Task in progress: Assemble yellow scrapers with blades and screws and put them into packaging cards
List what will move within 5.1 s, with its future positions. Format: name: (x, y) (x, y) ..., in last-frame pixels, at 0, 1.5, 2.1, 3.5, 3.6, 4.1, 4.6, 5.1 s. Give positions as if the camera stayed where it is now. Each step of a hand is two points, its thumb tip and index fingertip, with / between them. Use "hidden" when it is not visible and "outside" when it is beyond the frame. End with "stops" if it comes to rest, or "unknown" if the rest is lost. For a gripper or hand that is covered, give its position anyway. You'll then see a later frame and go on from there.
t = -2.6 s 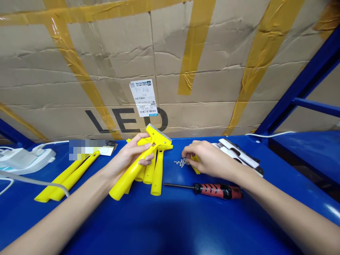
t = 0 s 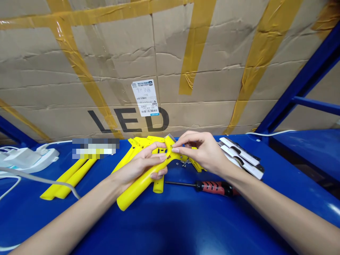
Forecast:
yellow scraper with fitted blade: (149, 176) (144, 168) (148, 174) (158, 185) (159, 186) (159, 186) (150, 186) (154, 188)
red and black screwdriver: (209, 187) (209, 187) (227, 161) (222, 157) (221, 157) (215, 154) (206, 150) (207, 150)
small silver screw: (172, 149) (171, 147) (177, 151) (179, 151) (179, 149) hidden hidden hidden
left hand: (170, 157)/(168, 150) (159, 148)/(157, 140) (169, 156)/(163, 147) (178, 158)/(164, 150) (179, 157)/(164, 149) (181, 161)/(162, 152) (168, 158)/(152, 150) (173, 160)/(156, 151)
right hand: (173, 150)/(173, 149) (205, 197)/(206, 185) (228, 165)/(220, 156) (241, 151)/(234, 150) (242, 149)/(231, 146) (239, 151)/(230, 142) (224, 136)/(221, 138) (227, 147)/(222, 136)

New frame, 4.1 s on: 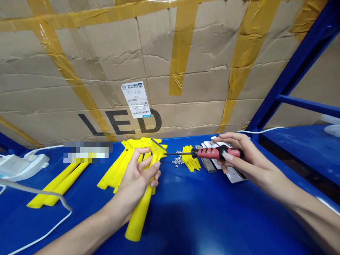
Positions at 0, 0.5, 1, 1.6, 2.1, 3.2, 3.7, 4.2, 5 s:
yellow scraper with fitted blade: (147, 188) (139, 188) (143, 190) (144, 194) (142, 189) (140, 191) (134, 186) (136, 188) (139, 194)
red and black screwdriver: (205, 153) (195, 150) (198, 150) (201, 149) (198, 149) (198, 148) (190, 146) (194, 147) (201, 149)
left hand: (169, 162)/(152, 153) (157, 160)/(142, 152) (161, 161)/(146, 153) (162, 163)/(147, 155) (160, 161)/(146, 152) (160, 161)/(147, 154) (154, 156)/(140, 149) (156, 155)/(144, 149) (160, 162)/(149, 155)
right hand: (224, 150)/(218, 141) (211, 136)/(209, 138) (213, 146)/(210, 136) (215, 139)/(212, 138) (213, 144)/(210, 135) (214, 146)/(212, 134) (201, 142)/(202, 141) unknown

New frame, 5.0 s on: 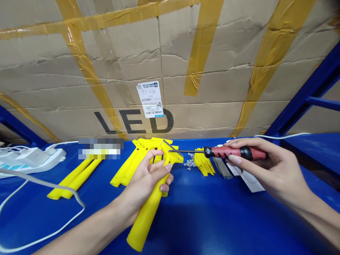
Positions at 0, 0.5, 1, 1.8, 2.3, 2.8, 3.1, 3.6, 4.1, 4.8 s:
yellow scraper with fitted blade: (155, 196) (159, 195) (162, 196) (158, 189) (162, 193) (158, 190) (158, 191) (160, 195) (159, 192) (160, 199)
right hand: (228, 157)/(229, 147) (242, 145)/(240, 140) (245, 141)/(243, 142) (237, 147)/(232, 140) (245, 143)/(242, 141) (238, 148)/(234, 139) (238, 148)/(234, 141) (242, 146)/(239, 144) (238, 147)/(233, 148) (243, 140)/(242, 145)

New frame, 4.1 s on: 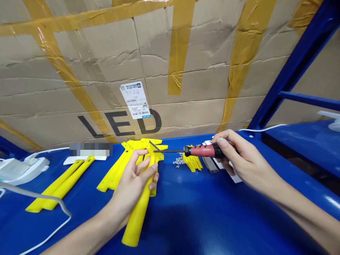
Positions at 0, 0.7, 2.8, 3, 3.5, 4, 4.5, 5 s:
yellow scraper with fitted blade: (143, 193) (143, 199) (131, 176) (134, 173) (150, 182) (195, 160) (171, 147) (163, 146)
red and black screwdriver: (199, 151) (204, 147) hidden (204, 181) (200, 184) (204, 185) stops
black and white packaging card: hidden hidden (232, 148) (232, 148) (232, 148) (232, 145) (219, 142) (196, 153)
left hand: (162, 162)/(149, 156) (163, 162)/(150, 155) (141, 142)/(147, 150) (141, 143)/(149, 148) (159, 146)/(164, 153) (182, 139)/(186, 138) (158, 145)/(161, 137) (151, 145)/(153, 136)
right hand: (216, 141)/(213, 143) (221, 134)/(221, 139) unknown

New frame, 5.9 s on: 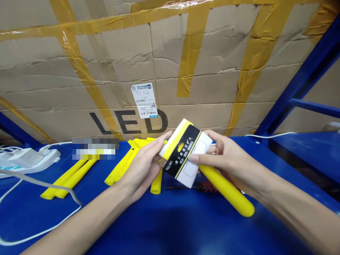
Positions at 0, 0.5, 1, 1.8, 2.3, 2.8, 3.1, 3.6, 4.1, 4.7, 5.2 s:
yellow scraper with fitted blade: (211, 173) (157, 166) (139, 166) (105, 169) (102, 172) (98, 174) (95, 170) stops
black and white packaging card: (185, 153) (173, 130) (156, 136) (112, 148) (104, 150) (108, 149) stops
yellow scraper handle: hidden hidden hidden (130, 168) (130, 168) (130, 168) (130, 168) (134, 168) (138, 158) (165, 161) (165, 163)
left hand: (169, 139)/(178, 134) (160, 143)/(169, 149) (114, 146)/(118, 152) (92, 157)/(91, 161) (100, 160)/(93, 159) (101, 155)/(97, 153) (122, 160)/(124, 155) (125, 161)/(129, 156) (126, 148)/(131, 155) (177, 150)/(169, 156) (176, 161)/(168, 166)
right hand: (188, 160)/(191, 145) (170, 123)/(178, 118) (154, 129)/(158, 124) (109, 142)/(112, 138) (106, 152)/(109, 148) (118, 138)/(117, 137) (138, 146)/(134, 145) (144, 152)/(135, 153) (148, 140)/(139, 140) (206, 147)/(202, 143) (212, 157)/(206, 154)

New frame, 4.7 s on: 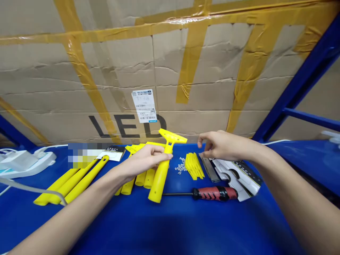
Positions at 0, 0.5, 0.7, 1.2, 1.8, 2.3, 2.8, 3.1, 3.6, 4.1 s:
yellow scraper handle: (163, 166) (163, 169) (164, 170) (160, 169) (155, 165) (154, 164) (151, 162) (153, 162) stops
metal scraper blade: (208, 167) (208, 167) (208, 167) (204, 154) (187, 154) (183, 156) (180, 156) (180, 157) (181, 157) (183, 160)
left hand: (176, 155)/(167, 162) (174, 167)/(166, 172) (173, 169)/(167, 173) (170, 169)/(167, 167) (164, 169)/(165, 166) (165, 167)/(168, 161) (164, 162)/(166, 157) (164, 163)/(167, 158) (165, 164)/(167, 158) (166, 166)/(168, 160)
right hand: (203, 153)/(200, 149) (209, 163)/(204, 160) (210, 162)/(206, 160) (203, 151)/(199, 145) (181, 153)/(183, 143) (175, 156)/(181, 152) (183, 144)/(186, 140) (201, 164)/(196, 156) (200, 167)/(193, 156) (202, 167)/(193, 160)

